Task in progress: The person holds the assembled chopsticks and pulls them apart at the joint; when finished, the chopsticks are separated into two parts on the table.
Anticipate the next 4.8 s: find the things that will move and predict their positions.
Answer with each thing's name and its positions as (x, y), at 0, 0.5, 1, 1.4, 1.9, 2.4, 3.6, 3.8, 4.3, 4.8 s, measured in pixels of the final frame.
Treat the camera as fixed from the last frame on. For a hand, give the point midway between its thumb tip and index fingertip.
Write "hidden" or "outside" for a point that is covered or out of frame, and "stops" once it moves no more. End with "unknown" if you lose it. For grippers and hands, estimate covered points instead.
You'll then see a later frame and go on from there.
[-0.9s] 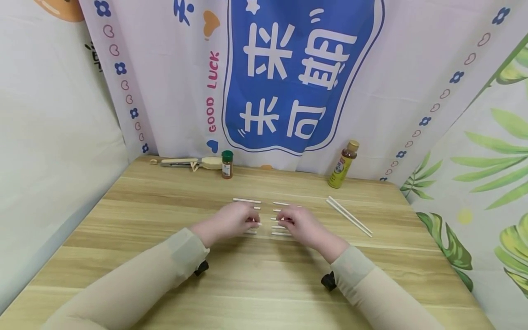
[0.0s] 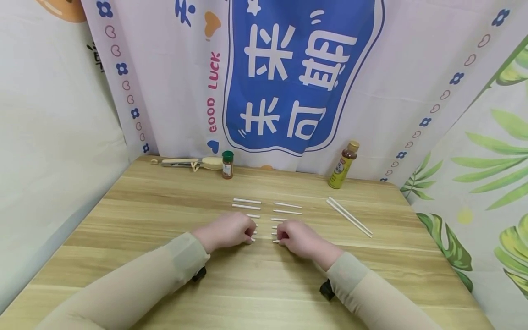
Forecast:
white two-part chopstick: (348, 218) (348, 218) (345, 215) (342, 213) (329, 207) (275, 205) (273, 215) (273, 216) (272, 217) (287, 206)
left hand: (244, 240) (244, 240) (244, 240) (244, 240) (244, 240) (246, 211) (265, 218) (265, 219) (263, 220) (247, 206)
right hand: (271, 241) (271, 240) (321, 210) (335, 216) (322, 209) (281, 209) (267, 217) (267, 217) (265, 217) (284, 207)

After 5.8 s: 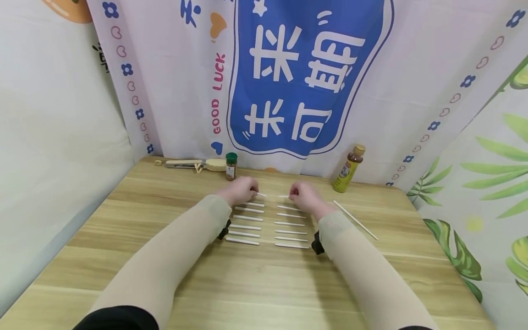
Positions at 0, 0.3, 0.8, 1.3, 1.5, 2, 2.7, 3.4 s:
white two-part chopstick: (356, 220) (356, 220) (356, 220) (356, 220) (356, 220) (334, 203) (287, 202) (318, 210)
left hand: (250, 195) (249, 198) (248, 199) (248, 200) (248, 200) (255, 193) (278, 208) (251, 205)

